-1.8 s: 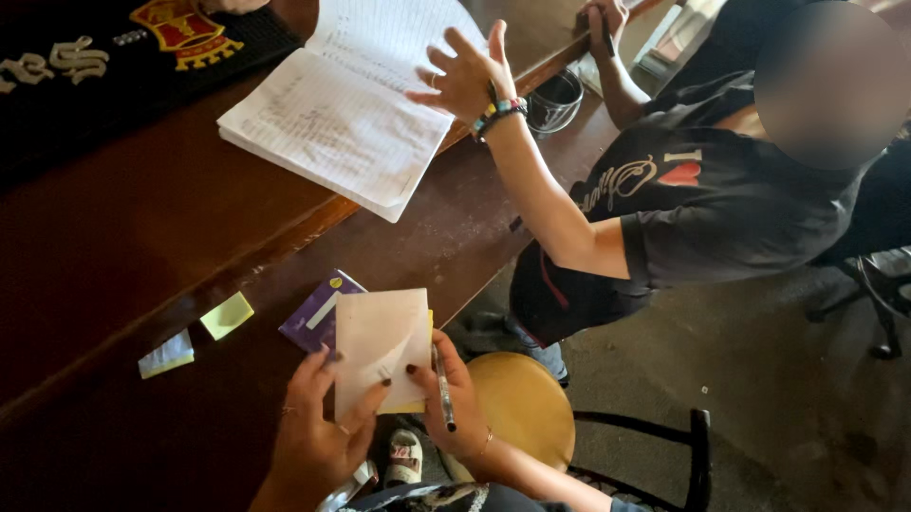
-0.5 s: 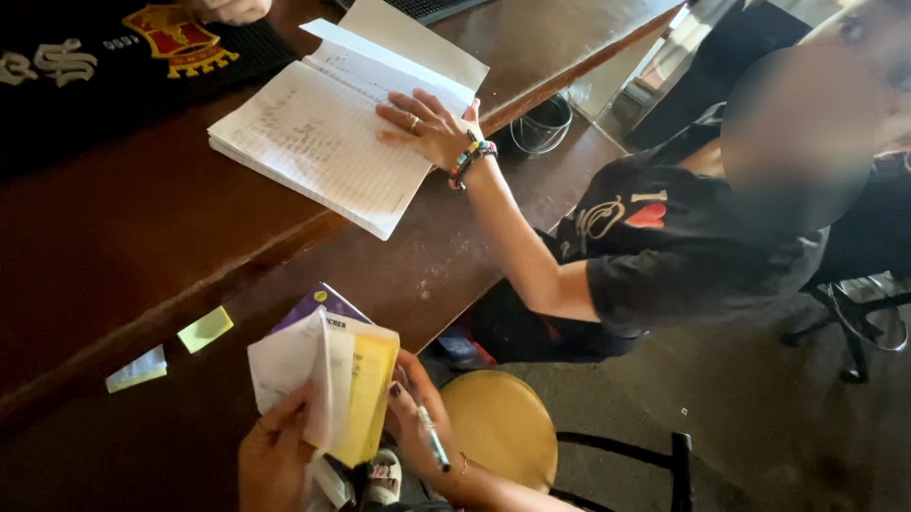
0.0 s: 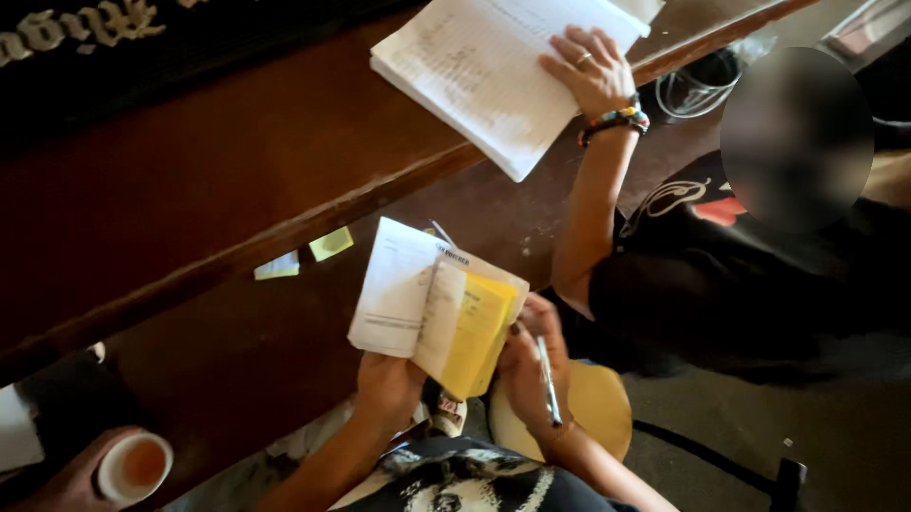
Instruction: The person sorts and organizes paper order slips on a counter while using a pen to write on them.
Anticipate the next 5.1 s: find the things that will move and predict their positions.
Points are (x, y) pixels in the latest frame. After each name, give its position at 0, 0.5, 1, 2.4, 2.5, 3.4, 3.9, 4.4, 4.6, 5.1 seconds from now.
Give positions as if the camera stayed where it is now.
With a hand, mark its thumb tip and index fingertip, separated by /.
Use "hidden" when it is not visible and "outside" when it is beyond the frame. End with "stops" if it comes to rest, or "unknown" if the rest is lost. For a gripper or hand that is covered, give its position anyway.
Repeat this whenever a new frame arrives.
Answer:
ballpoint pen: (548, 381) (487, 340) (491, 324) (523, 321) (531, 321) (583, 304) (510, 265) (503, 259) (498, 284) (513, 297)
stack of white and yellow order slips: (458, 319) (442, 298) (431, 307) (442, 300) (444, 302) (495, 323) (517, 201) (498, 239) (506, 241) (483, 247)
folded white paper sheet: (393, 289) (387, 289) (379, 303) (386, 277) (392, 280) (354, 325) (287, 348) (289, 383) (307, 362) (387, 317)
left hand: (413, 342)/(408, 317) (401, 328)/(397, 293) (385, 343)/(383, 308) (368, 336)/(375, 293) (361, 328)/(372, 286) (321, 332)/(316, 293) (261, 366)/(229, 343) (258, 393)/(228, 368) (285, 381)/(255, 350) (357, 340)/(322, 315)
right hand: (518, 330)/(515, 304) (466, 322)/(496, 271) (462, 314)/(458, 285) (466, 302)/(456, 286) (470, 302)/(459, 287) (520, 309)/(509, 305) (509, 230)/(525, 210) (504, 241)/(518, 215) (504, 265)/(507, 245) (434, 335)/(439, 320)

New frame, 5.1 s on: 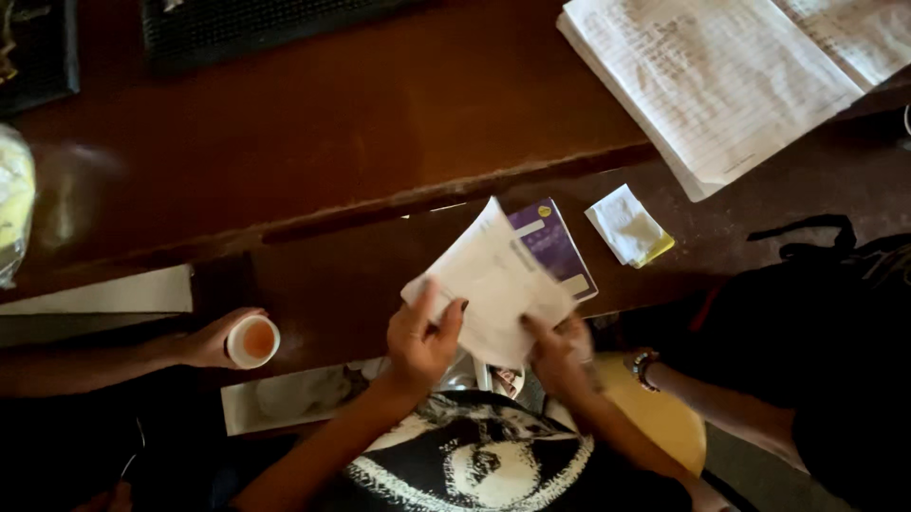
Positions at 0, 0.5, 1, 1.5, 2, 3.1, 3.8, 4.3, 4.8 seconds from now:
ballpoint pen: (625, 298) (676, 348) (630, 351) (581, 391) (532, 139) (547, 113) (559, 127) (559, 194) (600, 197)
folded white paper sheet: (491, 284) (512, 329) (447, 380) (417, 393) (409, 162) (408, 160) (430, 161) (424, 199) (417, 185)
left hand: (461, 302)/(437, 269) (408, 303)/(428, 294) (457, 360)/(490, 350) (451, 388)/(471, 346) (444, 204)/(424, 126) (415, 188)/(421, 156) (392, 194)/(414, 170) (342, 208)/(377, 174) (281, 175)/(288, 144)
right hand: (530, 315)/(536, 299) (604, 314)/(604, 316) (563, 344)/(560, 342) (657, 415)/(492, 333) (495, 125)/(497, 80) (506, 131)/(512, 73) (516, 150)/(538, 106) (510, 176)/(513, 153) (553, 177)/(551, 160)

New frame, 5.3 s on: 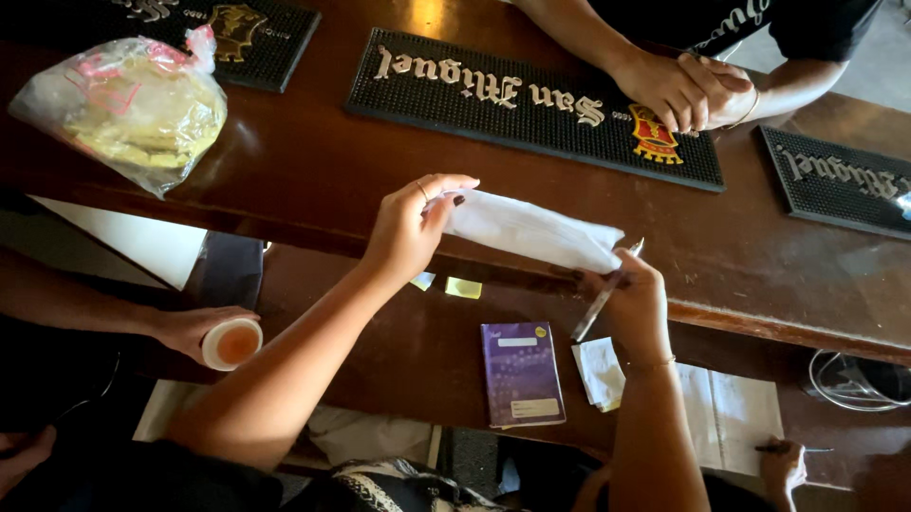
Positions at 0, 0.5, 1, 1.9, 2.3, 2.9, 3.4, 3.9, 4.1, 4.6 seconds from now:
ballpoint pen: (606, 292) (626, 285) (614, 300) (615, 320) (639, 320) (621, 273) (538, 289) (528, 297) (525, 301) (558, 271)
folded white paper sheet: (534, 232) (520, 247) (510, 253) (517, 282) (535, 281) (522, 254) (513, 237) (512, 240) (516, 240) (519, 233)
left hand: (453, 197)/(471, 183) (448, 217)/(467, 204) (441, 216)/(456, 206) (502, 261)/(517, 248) (500, 259)/(517, 251) (493, 230)/(512, 229) (502, 211)/(514, 205) (493, 213)/(507, 211) (515, 222)/(529, 199) (545, 315)/(527, 241)
right hand: (585, 274)/(586, 261) (605, 262)/(616, 251) (588, 273)/(590, 269) (592, 295)/(593, 293) (607, 293)/(611, 285) (607, 249)/(605, 240) (529, 272)/(526, 244) (526, 280)/(517, 257) (520, 290)/(517, 263) (524, 286)/(528, 252)

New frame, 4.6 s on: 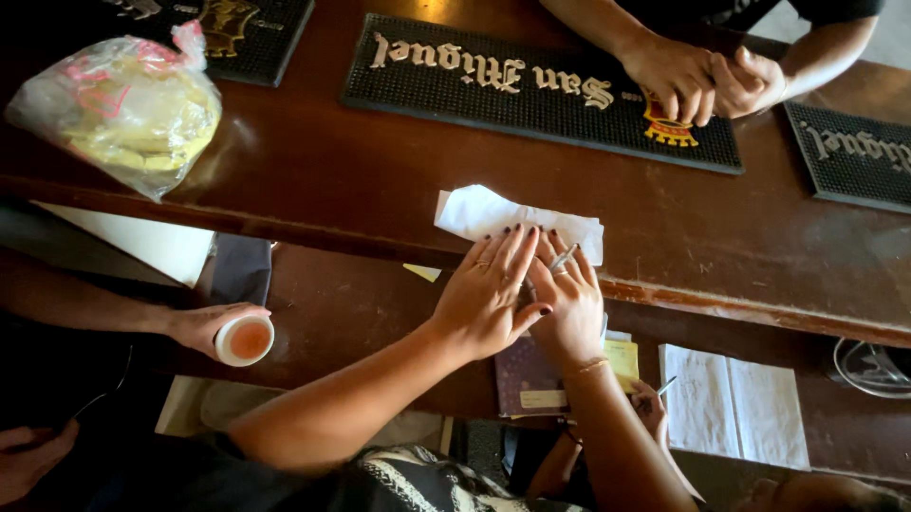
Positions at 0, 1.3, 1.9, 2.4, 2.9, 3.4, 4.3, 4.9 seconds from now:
ballpoint pen: (561, 262) (719, 434) (547, 464) (462, 478) (503, 439) (487, 379) hidden hidden
folded white paper sheet: (518, 223) (523, 245) (523, 219) (487, 215) (473, 242) (506, 254) (507, 248) (527, 255)
purple notebook: (530, 380) (530, 380) (530, 380) (530, 380) (530, 380) (543, 348) (570, 344) (582, 338)
left hand: (547, 307)/(527, 232) (492, 293)/(507, 256) (489, 288)/(495, 246) (459, 250)/(459, 231) (480, 252)/(493, 237) (522, 264)/(524, 246) (519, 262)/(524, 242) (520, 259)/(536, 249)
right hand: (525, 278)/(529, 243) (718, 226)/(692, 199) (673, 347)/(656, 301) (478, 479)/(469, 458) (509, 407)/(510, 393) (501, 360)/(512, 341) (513, 378)/(515, 349) (618, 376)/(637, 366)

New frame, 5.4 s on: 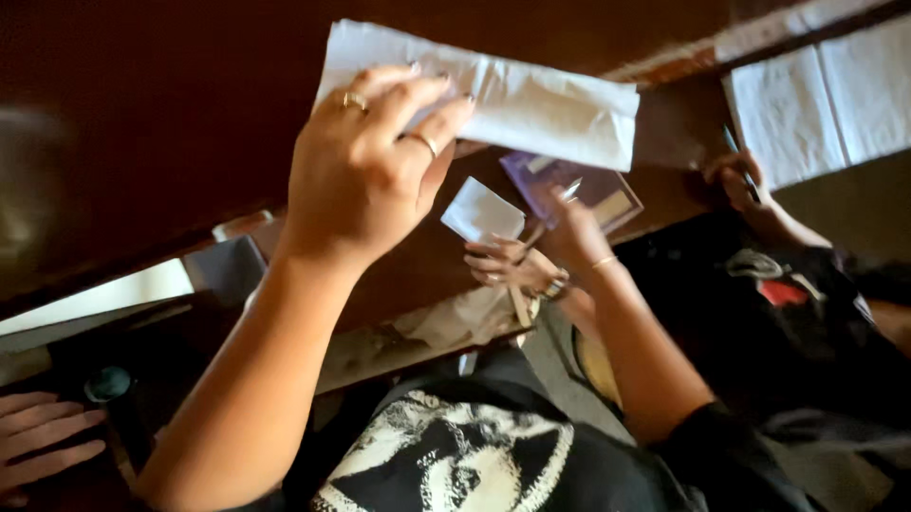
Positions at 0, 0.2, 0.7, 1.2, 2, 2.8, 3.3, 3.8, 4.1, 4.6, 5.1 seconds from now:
ballpoint pen: (558, 203) (498, 230) hidden hidden (627, 340) (452, 433) (493, 381) (318, 117) (335, 106) (347, 95) (450, 189)
stack of white and yellow order slips: (483, 215) (479, 220) (406, 262) stops
folded white paper sheet: (477, 97) (387, 103) (269, 106) (273, 108) (172, 148) (35, 281) (35, 281) (154, 206) (161, 186) (368, 150) (316, 254)
yellow order pad with white slip: hidden hidden hidden hidden (586, 308) (328, 375) (369, 392) (274, 165) (285, 152) (267, 153) (284, 186)
left hand: (437, 132)/(455, 108) (354, 140)/(365, 126) (225, 140)/(229, 114) (231, 136)/(231, 107) (263, 202)/(226, 145) (333, 429)/(397, 345) (317, 489)/(351, 382) (170, 207)/(97, 195) (149, 205)/(140, 187) (242, 200)/(226, 195) (208, 226)/(178, 192)
right hand: (564, 202)/(576, 167) (508, 231)/(496, 205) (489, 189)/(495, 177) (637, 167)/(648, 157) (589, 312)/(617, 255) (383, 372)/(437, 375) (417, 288)/(455, 312) (284, 104)/(292, 87) (300, 108)/(319, 87) (325, 83)/(328, 52) (364, 129)/(399, 118)

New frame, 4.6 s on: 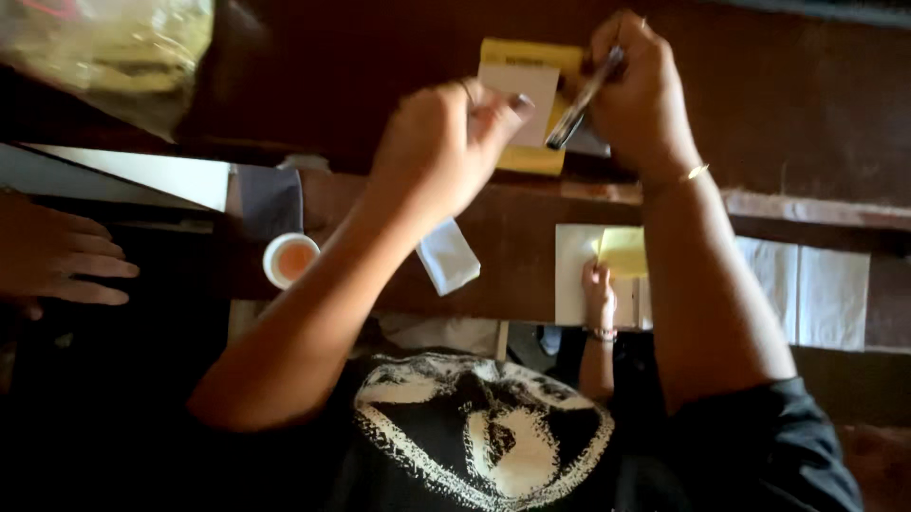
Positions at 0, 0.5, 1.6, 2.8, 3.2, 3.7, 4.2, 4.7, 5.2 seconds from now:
ballpoint pen: (585, 100) (687, 181) (516, 363) (672, 303) (530, 354) (531, 371) (537, 370) hidden hidden
folded white paper sheet: (588, 139) (627, 172) (449, 341) (635, 247) (475, 289) (459, 343) (459, 344) (449, 320) (448, 319)
yellow order pad with white slip: (524, 105) (599, 128) (488, 332) (648, 282) (503, 317) (496, 344) (495, 342) (482, 310) (482, 310)
left hand: (518, 124)/(492, 116) (553, 125)/(559, 97) (484, 318)/(484, 303) (440, 306)/(444, 285) (468, 290)/(468, 264) (481, 321)/(486, 308) (477, 326)/(478, 318) (466, 296)/(467, 291) (466, 299)/(463, 295)
right hand: (571, 85)/(600, 69) (654, 122)/(688, 127) (503, 337)/(505, 330) (641, 292)/(634, 293) (524, 327)/(523, 319) (511, 348)/(509, 342) (519, 343)/(518, 341) (593, 390)/(591, 390) (581, 374)/(576, 376)

